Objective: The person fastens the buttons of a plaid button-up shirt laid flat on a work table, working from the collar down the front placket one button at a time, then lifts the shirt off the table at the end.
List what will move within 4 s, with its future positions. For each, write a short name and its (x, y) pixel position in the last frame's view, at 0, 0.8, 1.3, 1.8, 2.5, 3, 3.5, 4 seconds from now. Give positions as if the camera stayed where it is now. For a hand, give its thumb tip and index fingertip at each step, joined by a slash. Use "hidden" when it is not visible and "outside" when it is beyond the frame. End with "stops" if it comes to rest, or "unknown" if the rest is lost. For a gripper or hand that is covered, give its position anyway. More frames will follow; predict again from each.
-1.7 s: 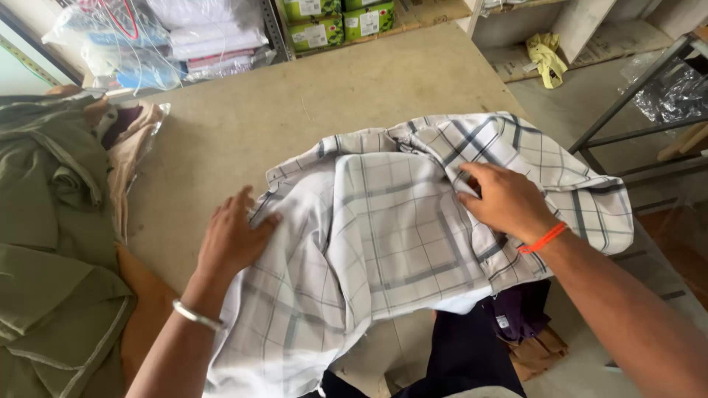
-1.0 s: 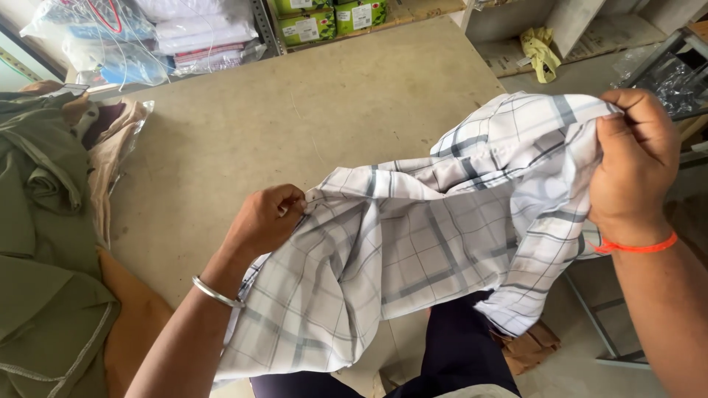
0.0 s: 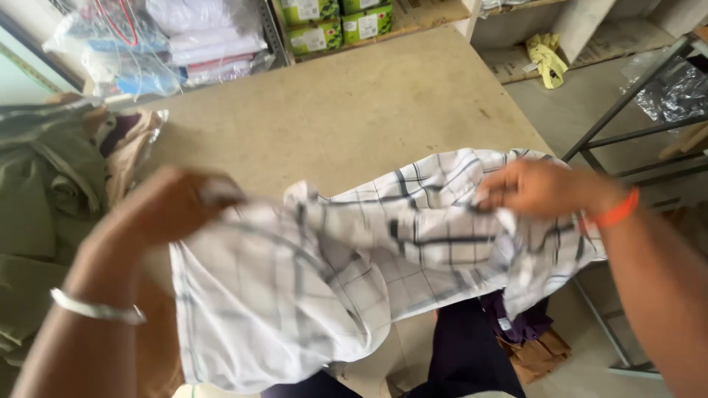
white plaid button-up shirt: (382, 249) (374, 197) (384, 198) (379, 193) (379, 188) (380, 197) (373, 198) (378, 191)
left hand: (240, 203)/(238, 200) (347, 238)/(323, 182) (311, 192)/(313, 166) (330, 229)/(318, 183) (317, 219)/(321, 197) (323, 242)/(346, 226) (282, 153)/(256, 146) (283, 131)/(268, 133)
right hand: (488, 205)/(477, 206) (418, 166)/(435, 126) (542, 42)/(554, 50) (486, 215)/(490, 162) (637, 258)/(612, 263) (467, 267)/(474, 254) (369, 131)/(389, 117) (412, 95)/(409, 91)

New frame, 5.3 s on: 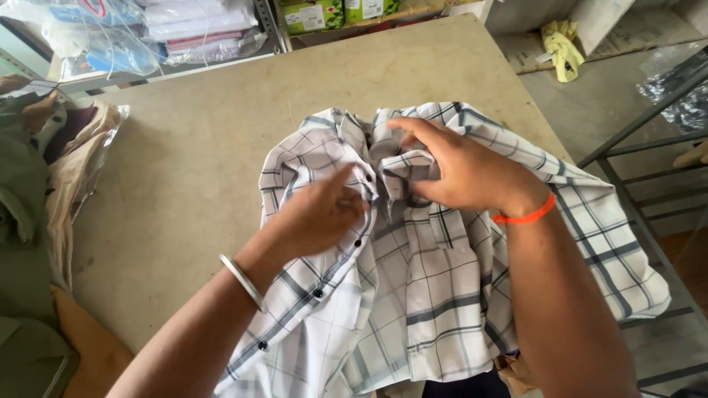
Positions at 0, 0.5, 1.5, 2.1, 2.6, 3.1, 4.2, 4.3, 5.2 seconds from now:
white plaid button-up shirt: (393, 243) (394, 234) (383, 235) (393, 234) (393, 235) (386, 229) (385, 219) stops
left hand: (364, 207)/(357, 160) (381, 189)/(351, 120) (361, 152)/(335, 125) (332, 143)/(342, 154) (383, 173)/(361, 145) (366, 160)/(348, 137) (356, 153)/(350, 137) (358, 153)/(351, 140) (358, 158)/(355, 147)
right hand: (420, 185)/(392, 127) (405, 174)/(370, 151) (415, 185)/(378, 179) (415, 137)/(406, 130) (384, 173)/(400, 180) (384, 149)/(386, 153) (381, 149)/(381, 149) (382, 145)/(381, 146) (376, 159)/(372, 159)

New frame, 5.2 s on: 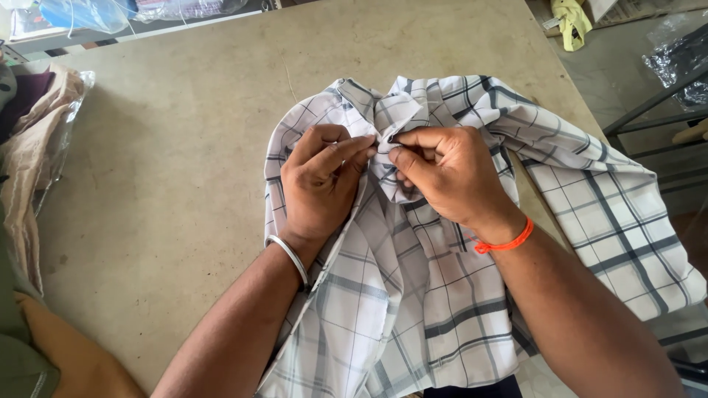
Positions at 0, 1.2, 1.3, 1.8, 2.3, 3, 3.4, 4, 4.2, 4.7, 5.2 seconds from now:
white plaid button-up shirt: (398, 227) (396, 222) (396, 222) (400, 221) (396, 221) (381, 250) (348, 245) (352, 235) (353, 235) (345, 236) (352, 238)
left hand: (370, 151)/(369, 139) (367, 151)/(372, 140) (368, 150)/(377, 140) (370, 155)/(376, 150) (369, 155)/(368, 144) (350, 228)/(340, 242) (333, 266)/(321, 277) (326, 259)/(320, 260) (331, 263)/(320, 260) (334, 261)/(327, 251) (329, 260)/(318, 243)
right hand: (392, 154)/(386, 152) (378, 156)/(380, 143) (380, 157)/(382, 142) (383, 157)/(378, 139) (383, 162)/(378, 139) (364, 243)/(359, 231) (348, 276)/(330, 263) (356, 268)/(335, 254) (357, 266)/(335, 252) (360, 270)/(342, 250) (340, 268)/(339, 243)

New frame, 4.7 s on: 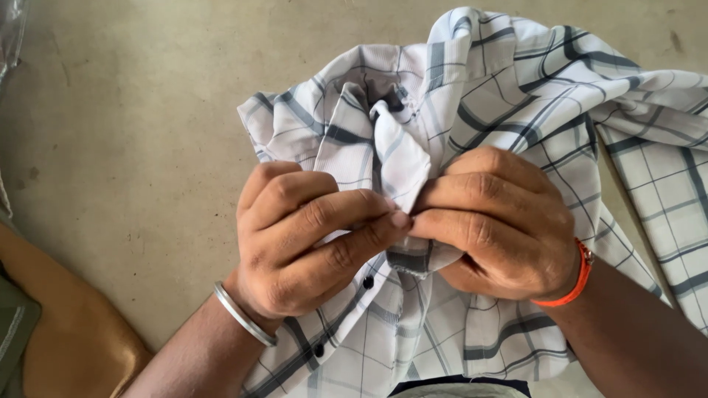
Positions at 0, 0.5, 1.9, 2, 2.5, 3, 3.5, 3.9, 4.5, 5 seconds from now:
white plaid button-up shirt: (420, 193) (429, 197) (421, 208) (422, 200) (411, 210) (410, 214) (403, 217) (406, 220) (404, 213) (410, 213)
left hand: (404, 228)/(400, 217) (393, 221)/(381, 200) (383, 212)/(356, 207) (383, 212)/(360, 206) (382, 208)/(373, 194) (377, 208)/(370, 197) (375, 202)/(366, 196) (386, 212)/(373, 200) (393, 219)/(375, 197) (393, 214)/(369, 196)
right hand: (427, 236)/(418, 215) (405, 233)/(410, 201) (411, 212)/(411, 197) (413, 201)/(408, 191) (401, 190)/(402, 176) (407, 191)/(404, 177) (401, 195)/(399, 178) (409, 202)/(402, 183) (411, 210)/(401, 190) (397, 223)/(398, 193)

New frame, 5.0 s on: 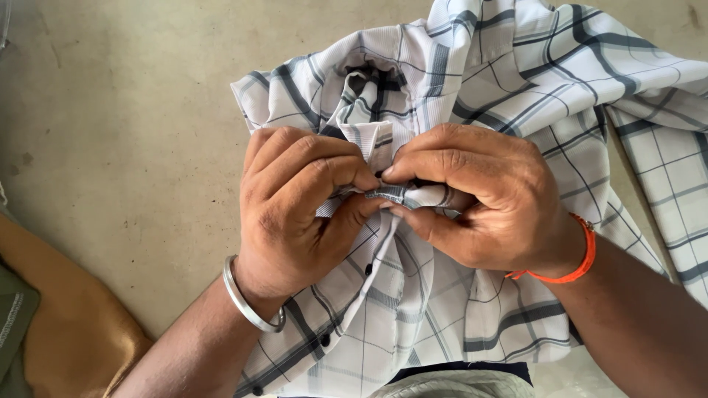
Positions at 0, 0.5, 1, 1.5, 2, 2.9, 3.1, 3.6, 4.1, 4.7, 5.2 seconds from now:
white plaid button-up shirt: (412, 197) (417, 197) (416, 192) (421, 192) (414, 206) (414, 210) (415, 210) (416, 212) (414, 206) (413, 192) (414, 220)
left hand: (394, 198)/(367, 178) (387, 206)/(376, 191) (392, 193)/(365, 176) (383, 211)/(373, 197) (386, 215)/(381, 202) (370, 219)/(366, 198) (365, 217)/(363, 197) (374, 230)/(372, 213) (375, 206)/(368, 192) (384, 200)/(385, 153) (353, 182)/(348, 141)
right hand: (397, 207)/(399, 175) (392, 201)/(399, 178) (399, 201)/(401, 175) (393, 199)/(398, 179) (406, 213)/(412, 182) (402, 228)/(400, 192) (398, 222)/(395, 186) (404, 215)/(399, 199) (395, 219)/(395, 182) (384, 198)/(414, 154) (418, 158)/(429, 142)

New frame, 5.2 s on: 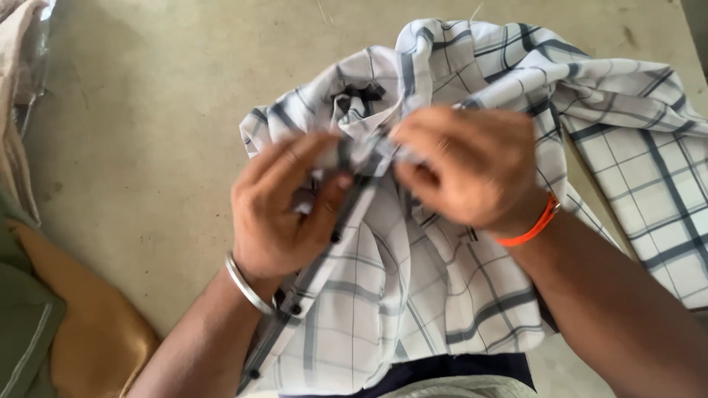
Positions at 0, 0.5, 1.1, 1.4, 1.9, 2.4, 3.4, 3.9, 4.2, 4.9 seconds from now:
white plaid button-up shirt: (396, 205) (410, 217) (410, 203) (401, 179) (404, 202) (401, 215) (405, 216) (403, 205) (395, 202) (399, 215)
left hand: (340, 174)/(333, 135) (339, 273)/(330, 189) (318, 184)/(278, 103) (267, 128)/(220, 50) (265, 166)/(222, 136) (265, 143)/(225, 152) (336, 227)/(326, 214) (334, 231)/(330, 211) (335, 233)/(327, 216) (367, 233)/(358, 228)
right hand: (396, 149)/(403, 131) (455, 90)/(480, 86) (464, 119)/(527, 69) (457, 80)/outside (447, 123)/(492, 101) (447, 159)/(431, 162) (444, 190)/(449, 182) (396, 250)/(396, 240) (391, 253)/(404, 224) (414, 216)/(423, 211)

